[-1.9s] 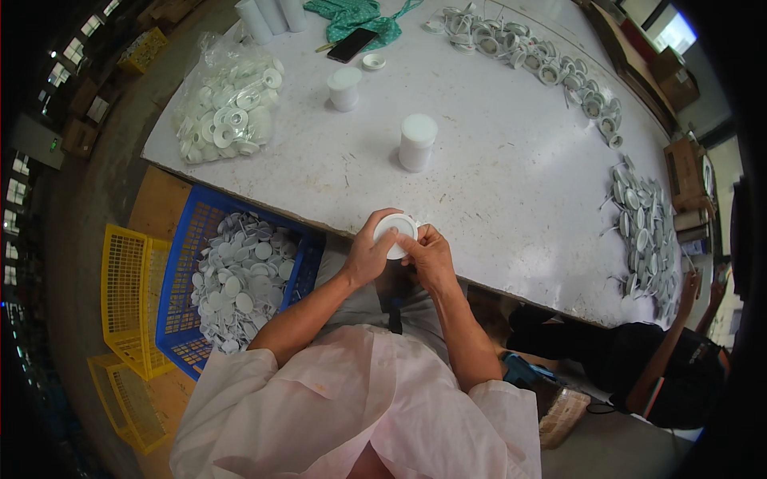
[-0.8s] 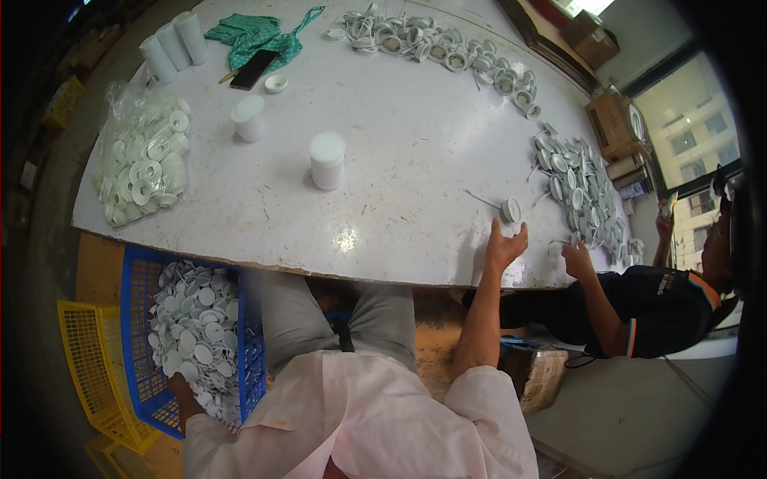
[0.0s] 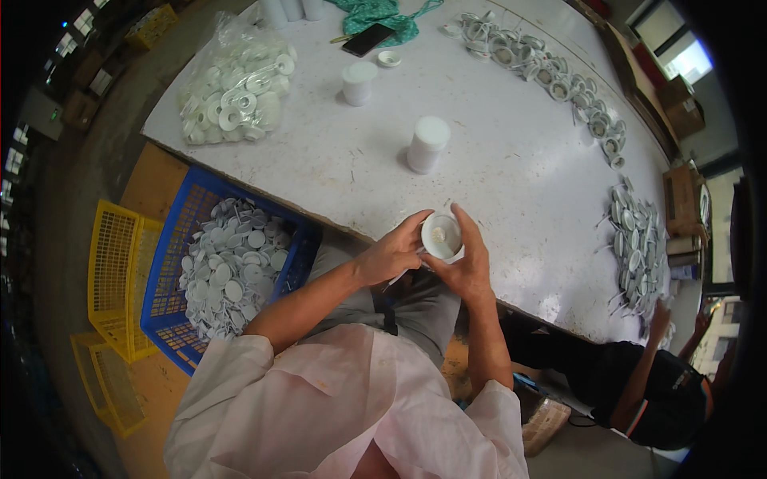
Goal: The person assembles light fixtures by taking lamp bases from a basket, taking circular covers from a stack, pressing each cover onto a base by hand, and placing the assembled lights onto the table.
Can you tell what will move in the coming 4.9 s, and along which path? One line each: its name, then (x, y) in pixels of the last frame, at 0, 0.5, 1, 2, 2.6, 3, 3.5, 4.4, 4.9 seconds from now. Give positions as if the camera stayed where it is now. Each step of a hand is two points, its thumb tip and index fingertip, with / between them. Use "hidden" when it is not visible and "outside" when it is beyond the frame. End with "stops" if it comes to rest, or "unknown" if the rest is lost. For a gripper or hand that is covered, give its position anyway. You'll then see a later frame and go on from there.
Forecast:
white lamp base with wire: (441, 236) (391, 223) (379, 220) (385, 219) (389, 226) (386, 228) (385, 231) hidden hidden
white circular cover: hidden (431, 132) (434, 131) (433, 195) (389, 226) (386, 229) (384, 231) hidden hidden
left hand: (420, 257)/(429, 213) (394, 251)/(385, 202) (384, 244)/(369, 197) (389, 245)/(375, 197) (389, 240)/(382, 206) (381, 233)/(378, 208) (379, 232)/(380, 211) (207, 312)/(196, 315) (265, 288)/(257, 275)
right hand: (430, 255)/(460, 207) (456, 181)/(463, 175) (444, 130)/(452, 146) (441, 197)/(442, 206) (399, 227)/(408, 225) (395, 227)/(406, 228) (393, 228)/(404, 238) (526, 246)/(524, 249) (567, 265)/(574, 274)

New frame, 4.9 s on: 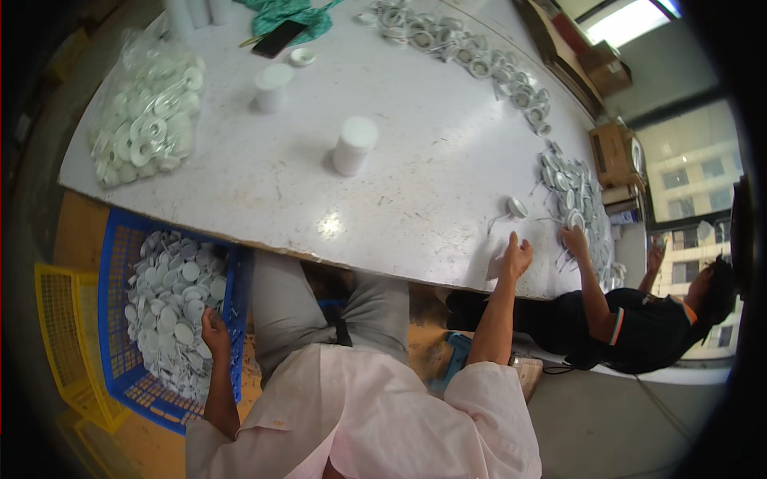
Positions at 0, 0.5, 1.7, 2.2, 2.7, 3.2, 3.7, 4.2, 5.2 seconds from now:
white lamp base with wire: (516, 207) (496, 194) (215, 171) (213, 165) (209, 170) (286, 211) (344, 237) (349, 233) hidden
small knife with yellowish handle: (248, 42) (248, 42) (248, 42) (256, 39) (251, 12) (360, 219) (353, 237) stops
left hand: (215, 320)/(203, 308) (311, 290)/(314, 278) (250, 191)/(232, 169) (252, 183)/(232, 164) (243, 186)/(234, 167) (305, 233)/(298, 210) (338, 253)/(335, 241) (339, 252)/(335, 241) unknown
right hand: (511, 234)/(520, 241) (489, 212)/(490, 221) (311, 39)/(312, 29) (267, 38)/(259, 38) (268, 20)/(267, 14) (368, 232)/(369, 213) (362, 247)/(357, 235) (357, 247)/(352, 237) (356, 249)/(354, 236)

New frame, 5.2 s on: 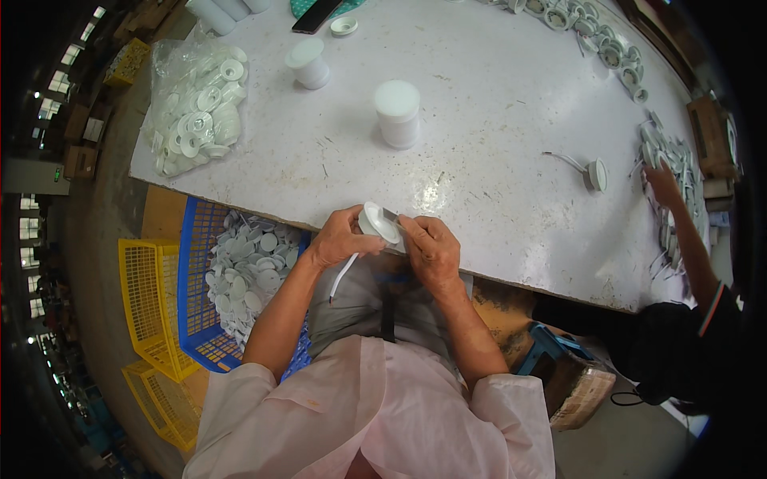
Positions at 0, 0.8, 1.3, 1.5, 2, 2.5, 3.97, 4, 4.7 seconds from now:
white lamp base with wire: hidden (335, 194) (298, 176) (300, 182) (298, 181) (298, 179) (341, 256) (340, 258) (375, 242)
white circular cover: hidden hidden hidden hidden hidden (415, 109) (408, 94) (406, 95) (436, 192)
small knife with yellowish handle: (397, 220) (470, 174) (400, 15) outside (380, 7) (393, 4) (375, 11) stops
right hand: (407, 234)/(403, 220) (475, 193)/(478, 175) (416, 19)/(421, 18) (380, 2)/(383, 2) (392, 8)/(394, 9) (408, 10)/(409, 5) (418, 87)/(436, 102) (416, 87)/(435, 103) (446, 189)/(446, 189)

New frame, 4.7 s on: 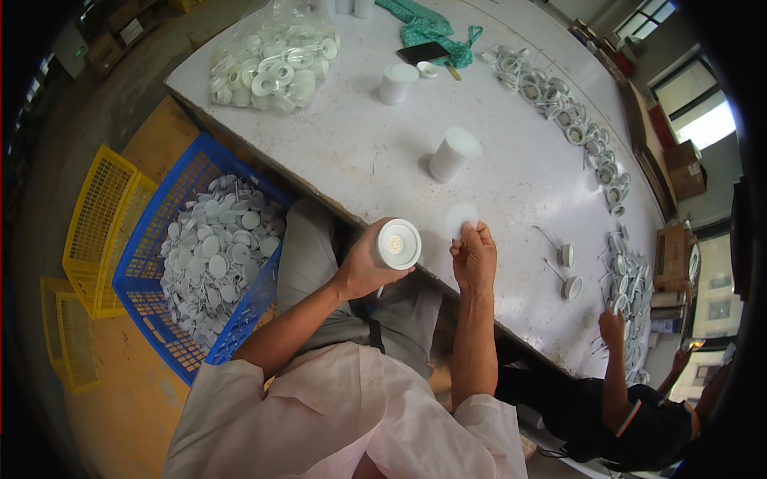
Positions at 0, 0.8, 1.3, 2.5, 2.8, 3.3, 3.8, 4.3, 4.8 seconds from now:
white lamp base with wire: (398, 244) (398, 253) (393, 260) hidden hidden hidden hidden hidden hidden
white lamp base with wire: (573, 287) (573, 287) (573, 287) (570, 295) (513, 266) (352, 267) (367, 276) (395, 252) (405, 246)
white circular cover: (461, 222) (399, 253) (393, 260) hidden hidden hidden hidden hidden hidden
white circular cover: hidden hidden hidden hidden hidden (457, 143) (469, 148) (465, 206) (406, 253)
left hand: (405, 273)/(399, 227) (407, 262)/(400, 230) (398, 262)/(393, 238) (157, 273)/(145, 271) (251, 264)/(248, 258) (365, 304)/(369, 254) (371, 309)/(375, 264) (392, 289)/(392, 240) (406, 271)/(405, 240)
right hand: (468, 224)/(466, 224) (406, 255)/(410, 249) (401, 254)/(411, 267) (551, 285)/(568, 285) (509, 276)/(538, 262) (375, 298)/(370, 249) (480, 152)/(480, 165) (471, 216)/(467, 216) (423, 278)/(414, 257)

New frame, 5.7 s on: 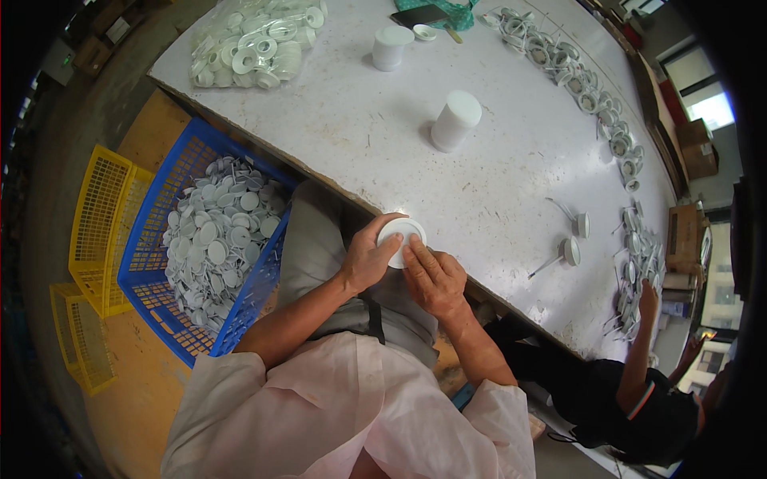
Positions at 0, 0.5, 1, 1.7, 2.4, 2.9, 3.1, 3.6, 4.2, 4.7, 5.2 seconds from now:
white lamp base with wire: (401, 242) (213, 210) hidden hidden hidden hidden hidden hidden hidden hidden hidden
white lamp base with wire: (570, 251) (570, 251) (543, 228) (336, 229) (349, 236) (385, 212) (392, 220) (392, 230) (263, 209) hidden hidden
white lamp base with wire: (581, 225) (581, 225) (581, 225) (581, 225) (581, 225) (581, 225) (581, 225) (581, 225) (581, 225) (580, 227) (421, 211)
white circular cover: (401, 242) (214, 210) hidden hidden hidden hidden hidden hidden hidden hidden hidden
white circular cover: hidden hidden (467, 111) (467, 111) (494, 122) (432, 206) (402, 221) (396, 227) (262, 210) hidden hidden
left hand: (399, 238)/(404, 221) (221, 210)/(219, 204) (205, 241)/(202, 232) (363, 261)/(359, 211) (371, 266)/(368, 219) (404, 248)/(392, 190) (408, 245)/(398, 194) (394, 235)/(395, 202) (265, 205)/(261, 193) (164, 232)/(165, 233) (389, 247)/(396, 193)
right hand: (414, 264)/(409, 249) (558, 258)/(591, 262) (524, 232)/(563, 228) (470, 139)/(487, 123) (506, 128)/(504, 130) (445, 204)/(444, 198) (415, 220)/(419, 213) (404, 226)/(415, 227) (535, 213)/(556, 209) (570, 220)/(590, 226) (419, 230)/(447, 189)

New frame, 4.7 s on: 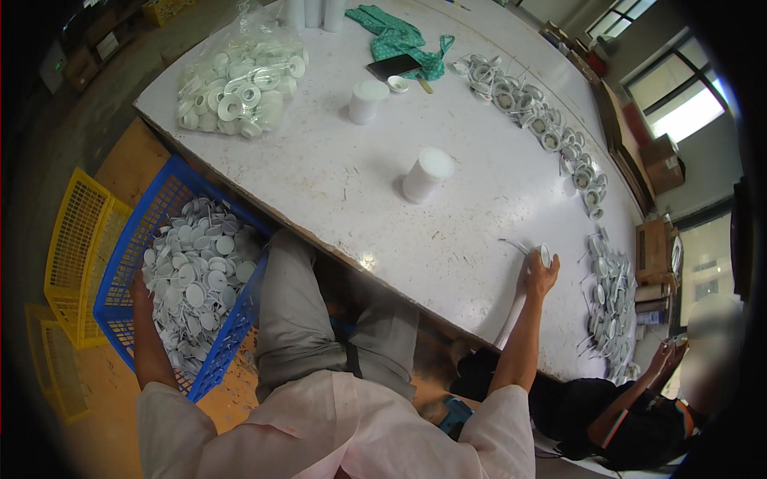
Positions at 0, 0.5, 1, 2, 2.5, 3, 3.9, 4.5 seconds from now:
white lamp base with wire: (543, 256) (388, 262) (343, 286) (365, 277) (367, 277) (366, 281) (224, 250) hidden
white lamp base with wire: hidden hidden hidden hidden hidden (562, 297) (549, 253) (523, 236)
white circular cover: hidden (431, 161) (431, 161) (435, 233) (377, 277) (369, 277) (222, 250) hidden
left hand: (139, 274)/(139, 275) (363, 294)/(367, 242) (351, 309)/(351, 263) (370, 302)/(367, 257) (378, 290)/(375, 258) (372, 283)/(373, 261) (218, 244)/(222, 241) (156, 290)/(144, 288)
right hand: (533, 251)/(553, 253) (390, 276)/(415, 237) (447, 184)/(458, 183) (444, 236)/(437, 233) (401, 294)/(391, 272) (382, 305)/(376, 277) (528, 255)/(556, 254) (514, 238)/(537, 235)

